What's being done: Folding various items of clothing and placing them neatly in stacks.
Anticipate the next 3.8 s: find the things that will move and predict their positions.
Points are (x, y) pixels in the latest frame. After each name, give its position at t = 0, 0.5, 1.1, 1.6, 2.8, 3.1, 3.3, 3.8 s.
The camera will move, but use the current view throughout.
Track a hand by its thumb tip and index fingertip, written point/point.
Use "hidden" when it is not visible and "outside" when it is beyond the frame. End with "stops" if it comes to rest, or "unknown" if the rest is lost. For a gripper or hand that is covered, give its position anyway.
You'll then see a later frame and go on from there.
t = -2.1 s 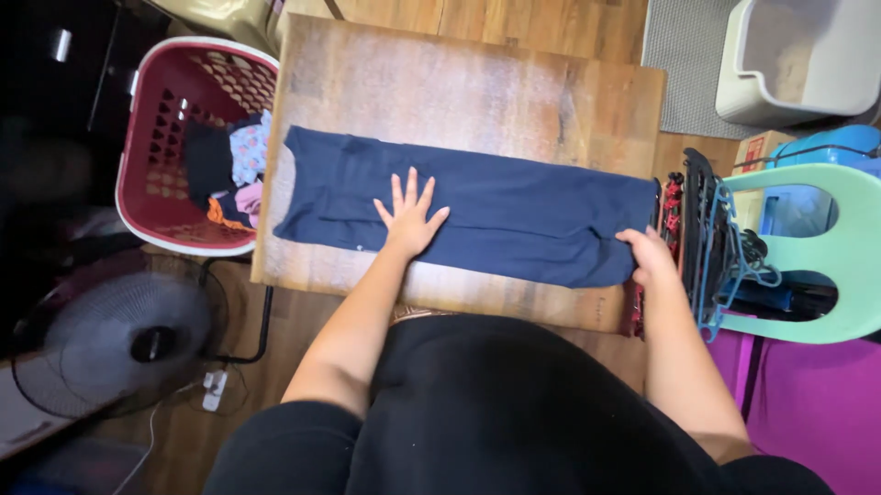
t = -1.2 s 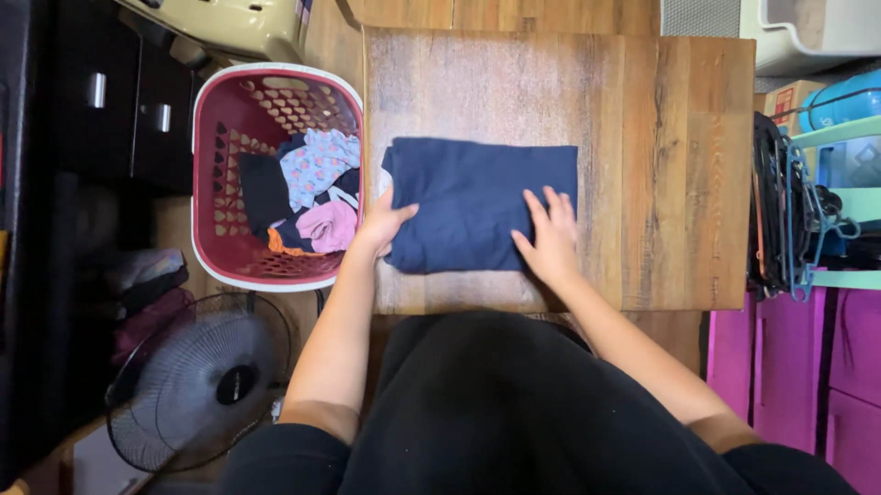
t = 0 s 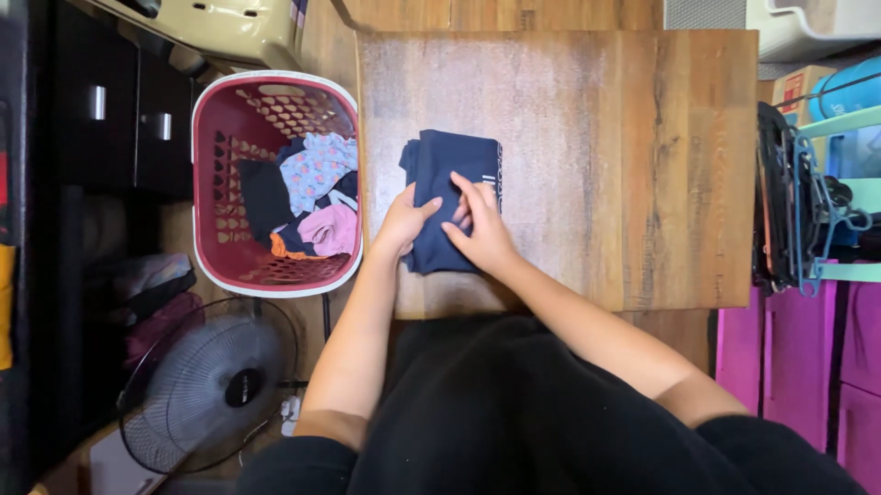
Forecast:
navy T-shirt with white lettering: (452, 201) (446, 212) (501, 201) (479, 227) outside outside outside outside
left hand: (441, 200)/(439, 184) (409, 228)/(411, 203) (408, 175)/(460, 191) (428, 215)/(417, 215) (594, 441)/(609, 437) outside outside outside
right hand: (444, 231)/(451, 178) (460, 243)/(482, 193) (521, 253)/(484, 229) (513, 232)/(535, 221) outside outside outside outside

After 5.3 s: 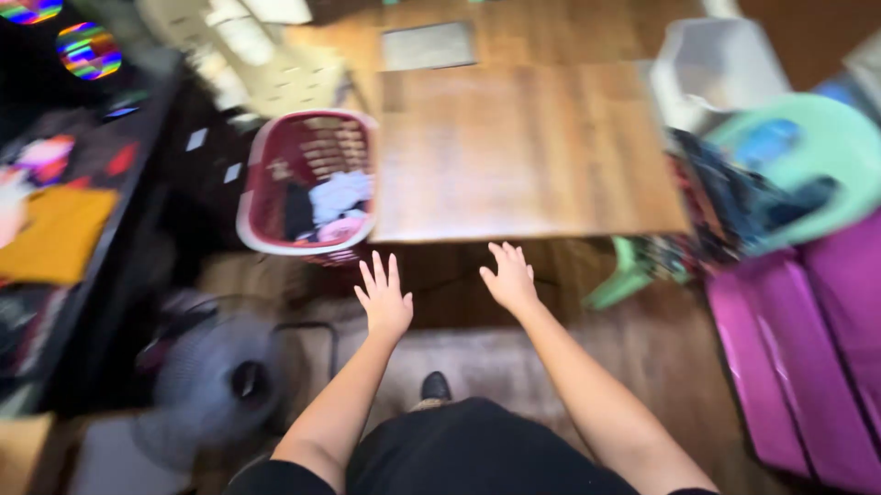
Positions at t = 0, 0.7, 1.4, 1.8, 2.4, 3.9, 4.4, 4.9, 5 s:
light blue floral shorts: (340, 195) (340, 195) (322, 181) (312, 149) (501, 166) (421, 134) (439, 97) (446, 87) (447, 84)
left hand: (412, 298)/(393, 255) (306, 239)/(280, 213) (302, 229)/(274, 212) (335, 192)/(294, 186) (452, 185)/(453, 152) (356, 70)/(356, 52) (343, 75)/(340, 62) (332, 61)/(337, 47) (336, 62)/(345, 44)
right hand: (481, 272)/(492, 246) (337, 221)/(332, 214) (319, 206)/(322, 201) (315, 135)/(309, 126) (548, 150)/(553, 132) (471, 101)/(476, 88) (516, 54)/(503, 58) (536, 38)/(544, 30) (536, 28)/(543, 20)

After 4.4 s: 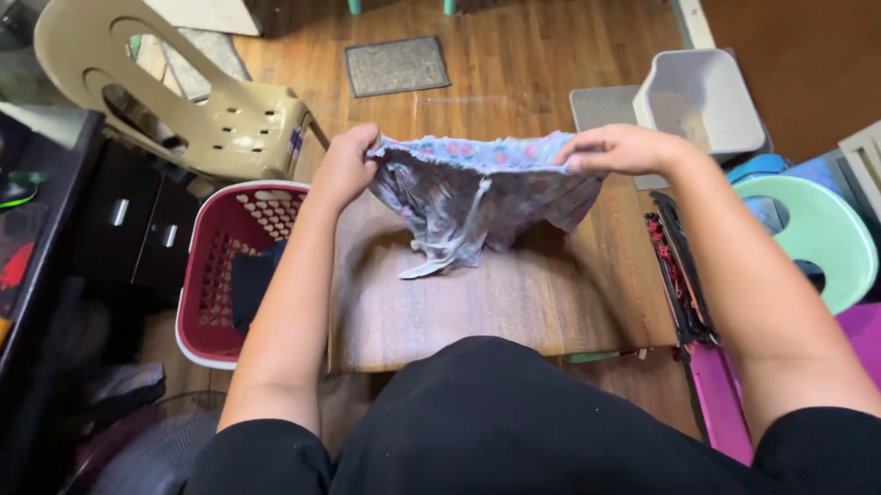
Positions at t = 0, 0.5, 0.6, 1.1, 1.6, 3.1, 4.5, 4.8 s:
light blue floral shorts: (475, 193) (484, 183) (486, 179) (488, 185) (484, 174) (492, 249) (491, 268) (487, 264)
left hand: (371, 157)/(371, 144) (362, 142)/(371, 129) (367, 144)/(381, 127) (494, 111)/(496, 99) (482, 138)/(484, 118) (426, 310)/(438, 312) (449, 327)/(469, 300) (429, 267)/(446, 282)
right hand: (575, 168)/(558, 168) (597, 153)/(606, 145) (600, 143)/(606, 135) (523, 98)/(516, 106) (515, 162)/(506, 138) (531, 312)/(511, 304) (497, 348)/(472, 336) (509, 282)/(497, 282)

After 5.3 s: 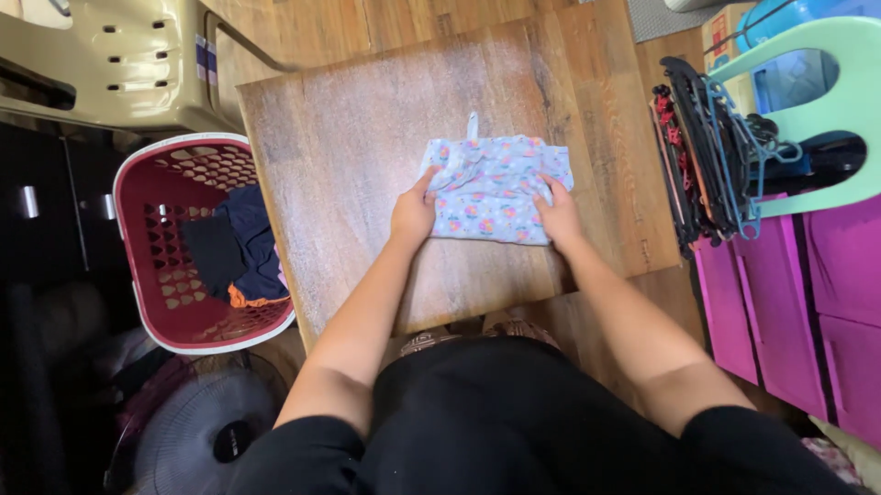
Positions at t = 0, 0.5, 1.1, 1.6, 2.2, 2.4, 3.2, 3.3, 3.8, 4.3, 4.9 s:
light blue floral shorts: (493, 191) (521, 209) (663, 395) outside outside outside outside outside outside hidden hidden
left hand: (437, 197)/(433, 173) (470, 207)/(469, 203) (672, 338)/(659, 357) outside outside outside outside outside outside outside/(744, 474) (425, 461)/(378, 437)
right hand: (532, 197)/(542, 175) (498, 236)/(497, 210) (704, 426)/(690, 393) outside outside outside outside outside outside outside (525, 459)/(524, 417)

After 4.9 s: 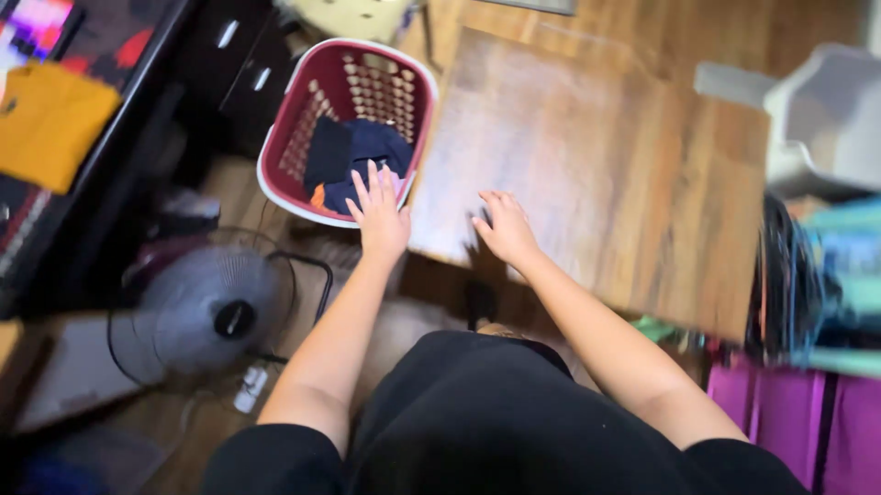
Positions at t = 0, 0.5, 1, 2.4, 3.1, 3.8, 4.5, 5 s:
navy athletic shorts with white logo: (377, 154) (377, 154) (350, 67) (448, 5) (464, 46) (472, 34) (479, 109) (475, 102)
left hand: (405, 211)/(383, 165) (321, 147)/(295, 111) (296, 105)/(277, 72) outside outside outside (381, 43)/(390, 42) outside
right hand: (476, 221)/(483, 192) (359, 124)/(354, 110) (335, 95)/(334, 86) outside (561, 9)/outside outside outside outside

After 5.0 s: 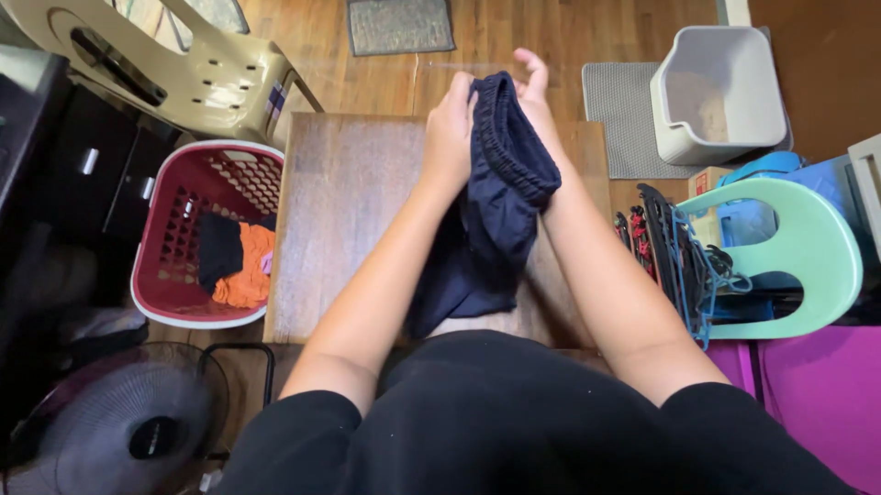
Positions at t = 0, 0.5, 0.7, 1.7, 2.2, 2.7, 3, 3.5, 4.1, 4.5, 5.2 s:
navy athletic shorts with white logo: (493, 206) (486, 180) (508, 148) (474, 259) (490, 278) (459, 285) (460, 282) (469, 295) (479, 298) (477, 303) (478, 324)
left hand: (476, 92)/(474, 90) (448, 105)/(444, 80) (451, 85)/(455, 55) (439, 377)/(447, 360) (478, 366)/(452, 356) (371, 248)/(352, 225) (360, 251)/(353, 237) (381, 335)/(380, 329) (355, 269)/(349, 252) (387, 261)/(368, 268) (419, 274)/(417, 270)
right hand: (500, 83)/(510, 60) (536, 150)/(538, 108) (555, 71)/(559, 38) (527, 348)/(514, 336) (505, 266)/(499, 224) (537, 300)/(540, 286) (538, 237)/(537, 206) (582, 335)/(579, 331) (569, 203)/(574, 200) (449, 270)/(440, 250) (441, 300)/(428, 302)

